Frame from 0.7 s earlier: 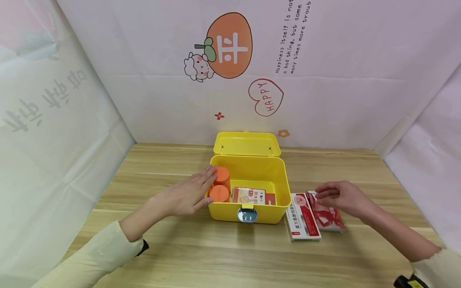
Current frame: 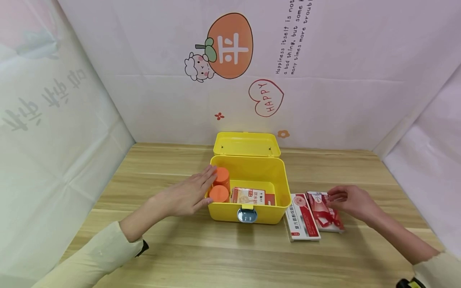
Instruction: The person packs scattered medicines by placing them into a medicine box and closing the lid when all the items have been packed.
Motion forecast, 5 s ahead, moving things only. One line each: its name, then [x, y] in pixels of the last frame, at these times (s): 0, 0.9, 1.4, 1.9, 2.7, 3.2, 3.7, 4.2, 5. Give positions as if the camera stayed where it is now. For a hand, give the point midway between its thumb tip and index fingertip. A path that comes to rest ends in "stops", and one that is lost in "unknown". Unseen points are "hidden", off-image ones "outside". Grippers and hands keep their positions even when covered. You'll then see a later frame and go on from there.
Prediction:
red medicine carton: [325, 211] [325, 211] [327, 209] [327, 209] [329, 206] [329, 207] [331, 206] [333, 204] [334, 203]

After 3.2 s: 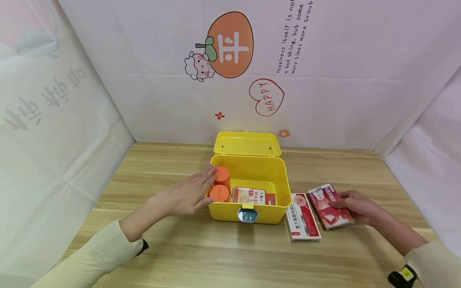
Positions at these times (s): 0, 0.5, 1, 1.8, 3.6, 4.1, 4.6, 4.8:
red medicine carton: [330, 206] [332, 206] [334, 203] [335, 203] [331, 200] [327, 199] [322, 195] [320, 193]
right hand: [334, 203] [335, 203] [339, 200] [339, 201] [335, 195] [331, 192] [328, 186] [328, 183]

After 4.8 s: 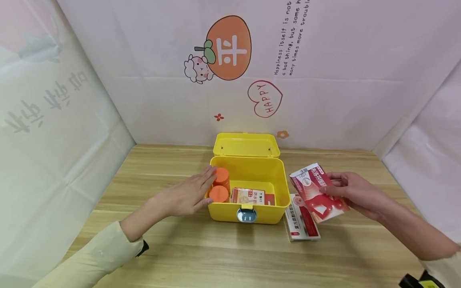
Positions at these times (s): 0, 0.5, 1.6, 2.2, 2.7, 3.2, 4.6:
red medicine carton: [318, 193] [312, 190] [301, 185] [296, 181] [288, 179] [284, 179] [270, 175]
right hand: [326, 182] [321, 177] [309, 174] [302, 169] [293, 168] [288, 166] [272, 166]

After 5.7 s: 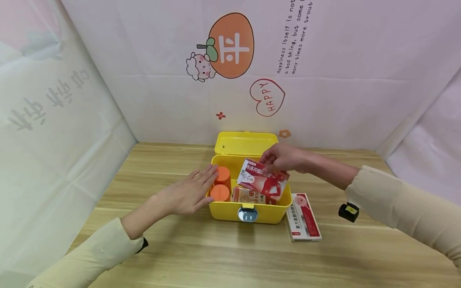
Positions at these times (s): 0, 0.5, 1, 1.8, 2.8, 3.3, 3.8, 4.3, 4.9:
red medicine carton: [262, 179] [259, 181] [258, 186] [255, 191] [253, 195] stops
right hand: [265, 170] [261, 171] [259, 176] [255, 183] [253, 191] [254, 189] [258, 182] [266, 178] [276, 178]

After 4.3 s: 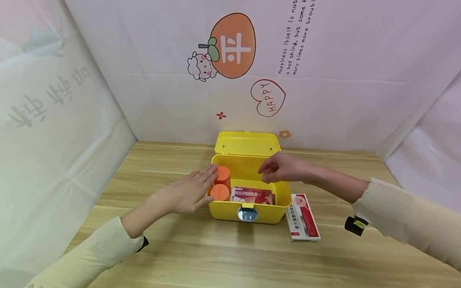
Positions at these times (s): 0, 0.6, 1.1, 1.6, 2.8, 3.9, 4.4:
right hand: [266, 178] [276, 178] [290, 182] [300, 191] [313, 207] [305, 209] [306, 208]

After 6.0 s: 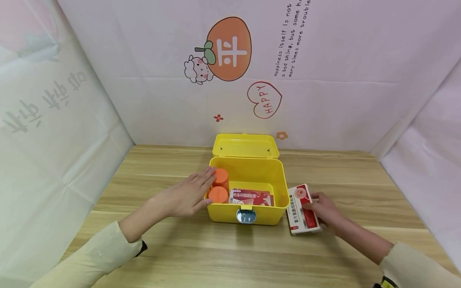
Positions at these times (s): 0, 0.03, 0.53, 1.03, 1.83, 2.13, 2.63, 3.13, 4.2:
white medicine carton with red stripe: [303, 209] [303, 209] [305, 207] [309, 204] [313, 202] [315, 201] [318, 196] [319, 193] [310, 187]
right hand: [310, 201] [310, 201] [312, 202] [315, 199] [321, 197] [322, 195] [326, 190] [327, 185] [317, 179]

